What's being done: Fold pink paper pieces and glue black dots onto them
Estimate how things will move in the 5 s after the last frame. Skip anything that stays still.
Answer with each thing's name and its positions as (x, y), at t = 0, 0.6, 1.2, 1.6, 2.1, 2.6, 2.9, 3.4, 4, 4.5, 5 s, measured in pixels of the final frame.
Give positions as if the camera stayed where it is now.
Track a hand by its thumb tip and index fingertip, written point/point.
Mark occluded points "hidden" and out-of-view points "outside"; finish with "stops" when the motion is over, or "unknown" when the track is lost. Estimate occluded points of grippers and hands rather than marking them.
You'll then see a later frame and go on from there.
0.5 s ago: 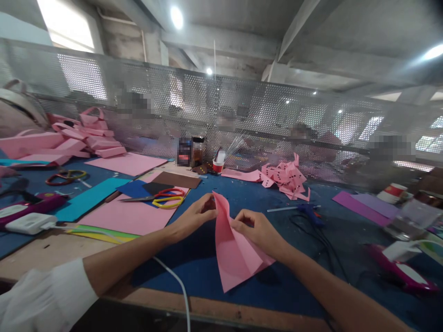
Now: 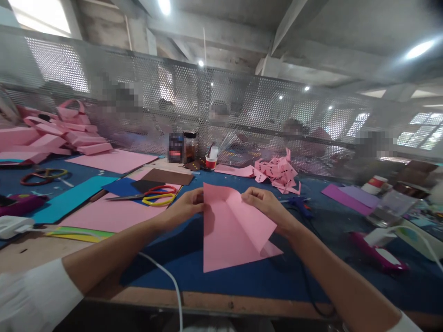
creased pink paper sheet: (232, 229) (240, 207) (224, 230) (228, 246) (226, 258) (225, 263) (223, 261) (222, 263) (216, 262) (220, 254) (222, 258)
left hand: (213, 208)/(219, 195) (232, 172)/(231, 172) (223, 191)/(226, 190) (225, 209)/(227, 209) (229, 203)/(230, 203) (230, 202)/(227, 205) (227, 203)/(227, 206) (224, 204)/(227, 208) (225, 203)/(227, 206) (224, 197)/(223, 201) (228, 199)/(227, 203)
right hand: (242, 196)/(244, 204) (273, 172)/(271, 182) (251, 196)/(252, 199) (238, 198)/(237, 199) (233, 200)/(230, 201) (230, 201)/(230, 201) (230, 201)/(230, 202) (231, 203)/(230, 204) (230, 202)/(230, 201) (232, 204)/(233, 207) (229, 200)/(229, 201)

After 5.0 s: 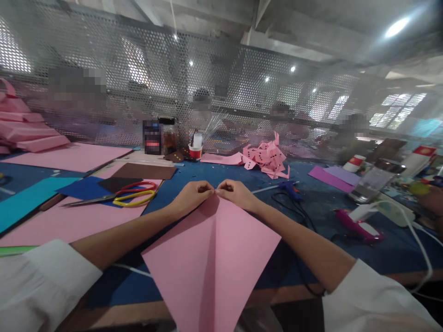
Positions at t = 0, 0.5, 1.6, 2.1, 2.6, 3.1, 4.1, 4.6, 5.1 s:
left hand: (215, 191)/(215, 195) (216, 193)/(215, 196) (214, 192)/(214, 194) (213, 194)/(215, 196) (215, 192)/(215, 194) (211, 191)/(211, 191) (212, 211)/(217, 202) stops
right hand: (216, 192)/(217, 192) (217, 193)/(218, 195) (218, 190)/(218, 192) (217, 193)/(218, 194) (218, 191)/(217, 191) (223, 199)/(225, 203) (222, 198)/(227, 204) (219, 196)/(225, 203) (220, 197)/(223, 202)

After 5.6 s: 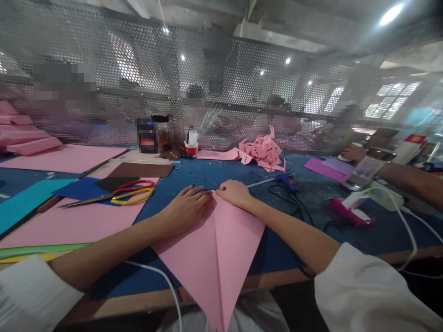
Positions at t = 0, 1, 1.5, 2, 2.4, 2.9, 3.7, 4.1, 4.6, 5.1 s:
creased pink paper sheet: (214, 246) (213, 246) (213, 246) (213, 247) (214, 246) (213, 246) (212, 246) (211, 247) (208, 253) (208, 256)
left hand: (206, 206)/(213, 198) (207, 206)/(214, 198) (207, 206)/(214, 198) (207, 206)/(214, 199) (208, 205)/(214, 197) (208, 205)/(214, 197) (208, 205)/(215, 198) (208, 197)/(209, 188) (205, 192)/(202, 196) (205, 191)/(203, 195)
right hand: (218, 191)/(221, 196) (217, 190)/(220, 195) (217, 191)/(220, 195) (217, 190)/(220, 195) (215, 189)/(220, 195) (215, 190)/(219, 194) (217, 190)/(218, 194) (211, 187)/(217, 195) (207, 185)/(208, 189) (205, 191)/(206, 192)

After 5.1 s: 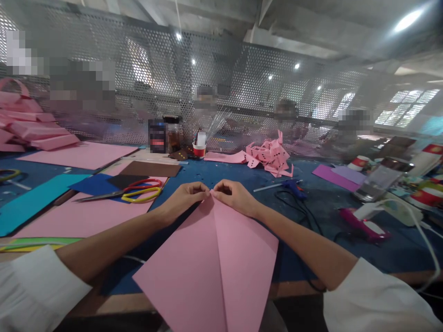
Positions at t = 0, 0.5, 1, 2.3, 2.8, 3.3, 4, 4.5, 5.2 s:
creased pink paper sheet: (213, 260) (210, 258) (210, 248) (217, 220) (216, 223) (214, 225) (173, 137) (205, 196) (207, 197)
red and yellow scissors: (125, 193) (125, 193) (125, 193) (125, 193) (121, 194) (142, 175) (259, 165) (255, 194) (259, 196)
right hand: (212, 193)/(213, 194) (213, 190)/(214, 193) (215, 195)/(217, 196) (196, 147)/(197, 150) (149, 192)/(143, 186) (151, 182)/(160, 179) (247, 179)/(250, 179) (244, 199)/(242, 214) (237, 206)/(245, 213)

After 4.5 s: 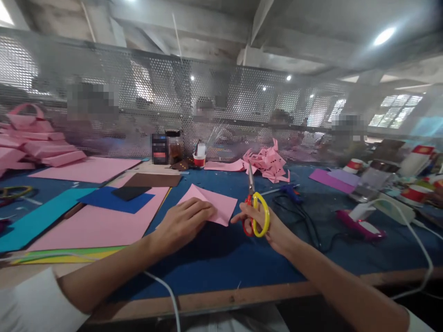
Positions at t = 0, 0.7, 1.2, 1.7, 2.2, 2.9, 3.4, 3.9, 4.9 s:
creased pink paper sheet: (206, 203) (208, 204) (206, 203) (208, 191) (188, 184) (179, 180) (180, 174) (172, 170) (160, 170)
red and yellow scissors: (252, 198) (255, 201) (259, 197) (255, 200) (234, 225) (230, 223) (229, 223) stops
left hand: (206, 215)/(217, 212) (211, 221)/(219, 218) (224, 228)/(238, 233) (215, 215)/(217, 215) (190, 187)/(191, 186) (183, 181)/(178, 183) (189, 187)/(185, 189) (190, 186)/(189, 185) (195, 189)/(196, 188)
right hand: (242, 204)/(241, 219) (236, 211)/(244, 218) (237, 207)/(244, 214) (236, 210)/(242, 213) (228, 252)/(227, 252) (230, 252)/(222, 249) (229, 250)/(224, 249) (227, 250)/(224, 247) (228, 248)/(227, 247)

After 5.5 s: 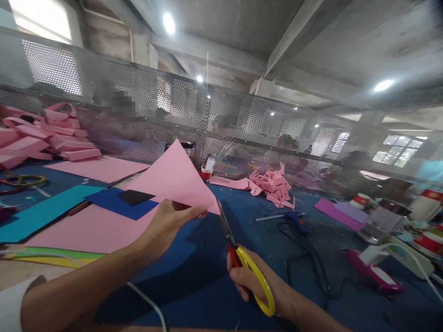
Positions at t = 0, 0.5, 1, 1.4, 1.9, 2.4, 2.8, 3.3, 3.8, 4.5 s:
right hand: (228, 272)/(231, 274) (229, 273)/(233, 275) (231, 276)/(232, 278) (230, 274)/(232, 277) (230, 275)/(233, 281) (228, 276)/(232, 280) (232, 282)/(233, 284) (232, 279)/(233, 282) (234, 286)/(232, 285) (231, 283)/(234, 288)

